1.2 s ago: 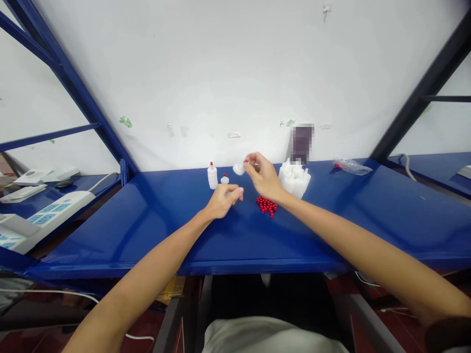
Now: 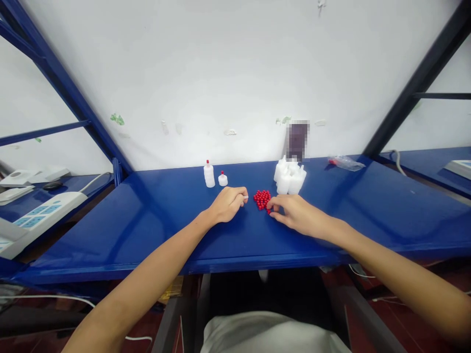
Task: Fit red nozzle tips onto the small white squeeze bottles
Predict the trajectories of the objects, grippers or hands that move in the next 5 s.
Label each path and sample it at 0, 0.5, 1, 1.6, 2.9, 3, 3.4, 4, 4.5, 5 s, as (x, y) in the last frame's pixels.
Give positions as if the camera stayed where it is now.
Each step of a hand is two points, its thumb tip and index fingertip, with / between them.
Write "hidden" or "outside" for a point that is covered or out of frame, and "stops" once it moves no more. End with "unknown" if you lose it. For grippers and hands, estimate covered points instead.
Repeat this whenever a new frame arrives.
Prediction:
white nozzle cap: (244, 199) (242, 200) (235, 197) (222, 175) stops
white nozzle cap: hidden hidden hidden hidden hidden (233, 182) (222, 168) stops
white nozzle cap: hidden hidden hidden hidden hidden (231, 195) (239, 199) (238, 198) (238, 196) (232, 176)
red nozzle tip: hidden (254, 199) (241, 190) (221, 168) (221, 168) (221, 168) hidden hidden hidden hidden
red nozzle tip: hidden hidden hidden hidden (242, 193) (238, 175) (221, 160) (220, 165) stops
red nozzle tip: hidden hidden hidden hidden hidden hidden hidden hidden (248, 193) (238, 193)
left hand: (242, 197)/(245, 205) (253, 197)/(244, 212) (238, 185)/(241, 199) (237, 191)/(235, 203) (242, 191)/(247, 195) (234, 182)/(241, 183) (243, 191)/(247, 196) (245, 183)/(244, 198) (242, 182)/(241, 204) (238, 194)/(230, 205)
right hand: (273, 214)/(270, 214) (256, 203)/(256, 204) (242, 191)/(240, 189) (227, 167)/(226, 166) (242, 195)/(241, 196) (240, 174)/(239, 174) (224, 163)/(221, 163) (263, 202)/(260, 203) (250, 196)/(250, 196) (238, 196)/(236, 197)

